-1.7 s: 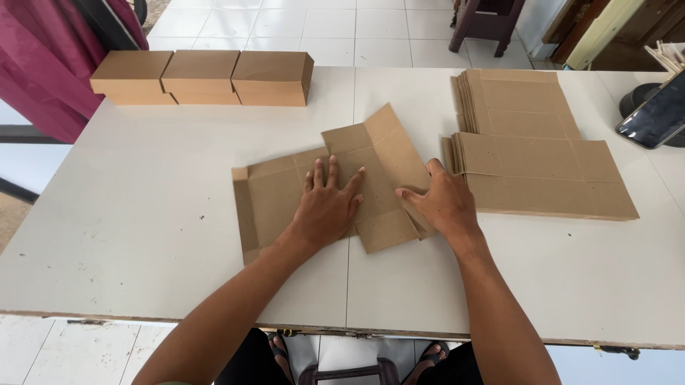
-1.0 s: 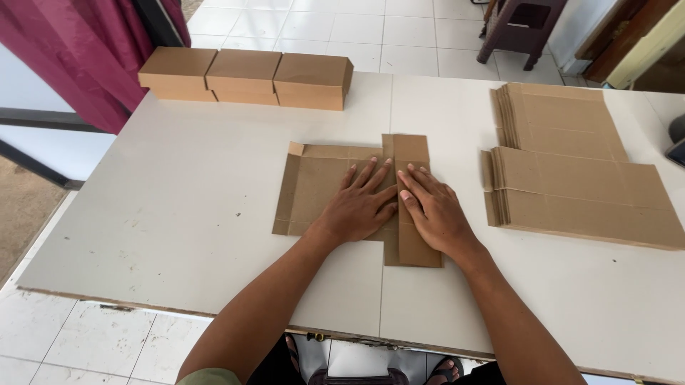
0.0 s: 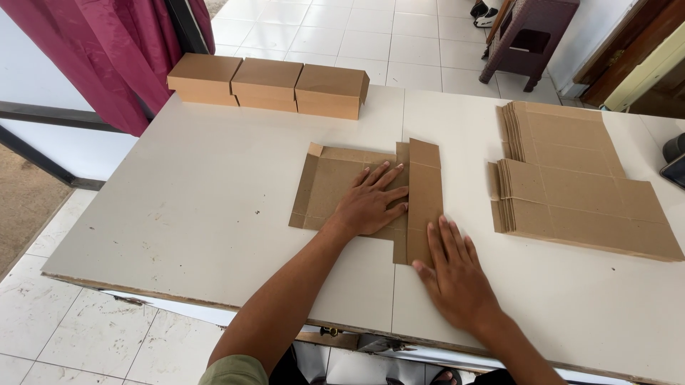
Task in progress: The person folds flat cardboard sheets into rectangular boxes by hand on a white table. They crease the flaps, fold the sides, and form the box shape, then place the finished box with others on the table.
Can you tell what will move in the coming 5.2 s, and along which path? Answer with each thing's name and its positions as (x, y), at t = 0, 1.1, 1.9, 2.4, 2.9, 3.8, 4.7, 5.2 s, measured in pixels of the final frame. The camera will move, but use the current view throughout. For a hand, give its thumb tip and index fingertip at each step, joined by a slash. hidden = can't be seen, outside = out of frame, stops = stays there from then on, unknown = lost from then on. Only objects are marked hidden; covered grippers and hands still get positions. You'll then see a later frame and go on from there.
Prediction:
flat brown cardboard box blank: (370, 199) (390, 203) (403, 221) (402, 198) stops
left hand: (407, 204)/(411, 188) (398, 205)/(421, 202) (402, 232)/(418, 213) (372, 195)/(405, 186) (399, 203)/(405, 181) (399, 203)/(406, 182) (400, 205)/(406, 185) (401, 207)/(404, 187)
right hand: (416, 267)/(430, 226) (463, 204)/(464, 197) (495, 226)/(494, 213) (423, 282)/(429, 244) (407, 296)/(420, 256) (458, 256)/(471, 237) (428, 222)/(478, 209) (393, 220)/(415, 193)

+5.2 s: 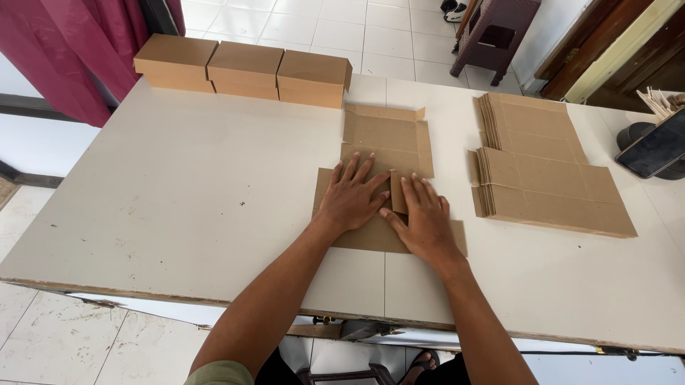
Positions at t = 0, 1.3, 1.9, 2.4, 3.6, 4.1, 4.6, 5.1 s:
flat brown cardboard box blank: (385, 186) (388, 184) (386, 183) (387, 185) (382, 210) stops
left hand: (388, 195)/(390, 176) (387, 195)/(391, 174) (362, 176)/(359, 147) (387, 183)/(371, 159) (368, 175)/(361, 161) (369, 172)/(366, 142) (370, 173)/(366, 147) (378, 170)/(390, 159)
right hand: (382, 208)/(401, 181) (413, 217)/(420, 205) (403, 175)/(413, 160) (398, 177)/(407, 164) (410, 173)/(415, 176) (410, 179)/(412, 157) (397, 168)/(404, 148) (396, 173)/(399, 169)

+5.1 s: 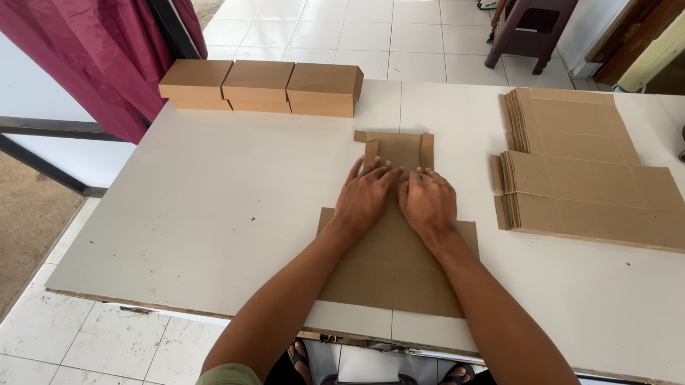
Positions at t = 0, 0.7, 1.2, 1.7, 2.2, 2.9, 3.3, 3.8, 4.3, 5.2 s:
flat brown cardboard box blank: (396, 224) (396, 223) (397, 234) (400, 234) (399, 235) (399, 234) (399, 243) (401, 239) (399, 235) (399, 224)
left hand: (387, 182)/(400, 170) (382, 183)/(388, 166) (375, 172)/(373, 164) (377, 168)/(375, 148) (393, 172)/(392, 158) (389, 170)/(388, 142) (391, 169)/(397, 162) (385, 174)/(380, 154) (378, 183)/(342, 163) (397, 179)/(375, 156)
right hand: (409, 184)/(412, 179) (414, 178)/(418, 159) (428, 174)/(429, 179) (431, 169)/(433, 139) (409, 169)/(414, 158) (417, 166)/(420, 143) (404, 171)/(406, 162) (416, 179)/(426, 158) (423, 183)/(451, 173) (405, 179)/(419, 159)

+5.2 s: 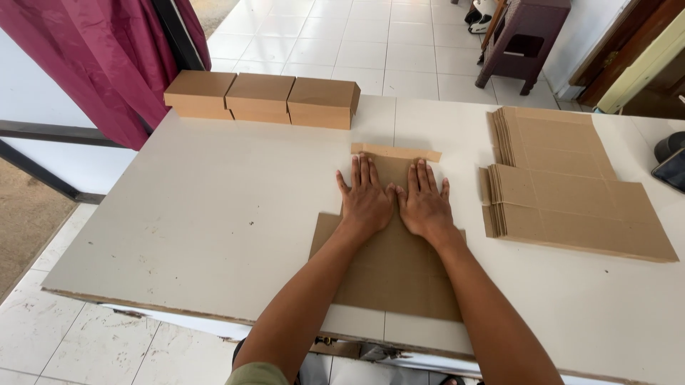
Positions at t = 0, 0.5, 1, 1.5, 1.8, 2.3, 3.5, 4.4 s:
flat brown cardboard box blank: (392, 230) (391, 221) (390, 209) (392, 212) (390, 213) (390, 216) (392, 221) (388, 221)
left hand: (391, 186)/(370, 164) (392, 178)/(374, 156) (384, 195)/(355, 162) (399, 209)/(385, 184) (400, 208)/(385, 184) (370, 218)/(357, 195) (389, 250)/(385, 219) (376, 278)/(389, 262)
right hand: (398, 187)/(412, 169) (400, 216)/(416, 194) (403, 202)/(431, 176) (405, 207)/(409, 187) (402, 222)/(410, 202) (425, 226)/(440, 204) (426, 234)/(462, 215) (391, 286)/(403, 250)

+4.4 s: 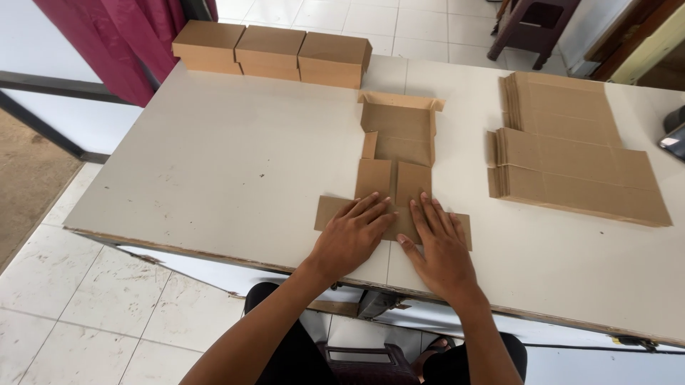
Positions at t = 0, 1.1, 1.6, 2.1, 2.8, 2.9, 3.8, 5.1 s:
flat brown cardboard box blank: (397, 175) (400, 171) (406, 168) (409, 160) (408, 161) (407, 161) (404, 170) (401, 167)
left hand: (382, 228)/(396, 214) (363, 238)/(359, 195) (358, 215)/(356, 200) (358, 180)/(353, 145) (361, 187)/(358, 161) (359, 188)/(356, 160) (326, 204)/(326, 184) (386, 235)/(400, 233)
right hand: (397, 236)/(409, 205) (432, 244)/(443, 189) (444, 231)/(444, 208) (448, 193)/(469, 182) (407, 225)/(406, 194) (441, 230)/(443, 201) (465, 231)/(486, 206) (411, 242)/(405, 234)

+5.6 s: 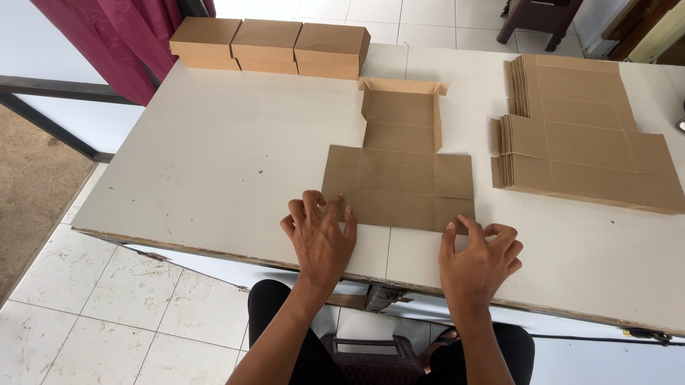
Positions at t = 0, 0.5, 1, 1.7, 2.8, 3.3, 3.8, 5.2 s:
flat brown cardboard box blank: (399, 160) (400, 161) (402, 161) (401, 162) (400, 152) (398, 151) (397, 148) (394, 178)
left hand: (346, 212)/(340, 206) (354, 191)/(336, 152) (392, 174)/(388, 153) (393, 192)/(387, 189) (375, 166)/(365, 140) (384, 145)/(375, 123) (395, 152)/(401, 135) (374, 133)/(355, 114)
right hand: (456, 229)/(461, 224) (434, 193)/(477, 176) (417, 191)/(420, 174) (402, 187)/(410, 193) (424, 168)/(435, 157) (413, 147)/(426, 130) (405, 152)/(406, 145) (429, 142)/(434, 140)

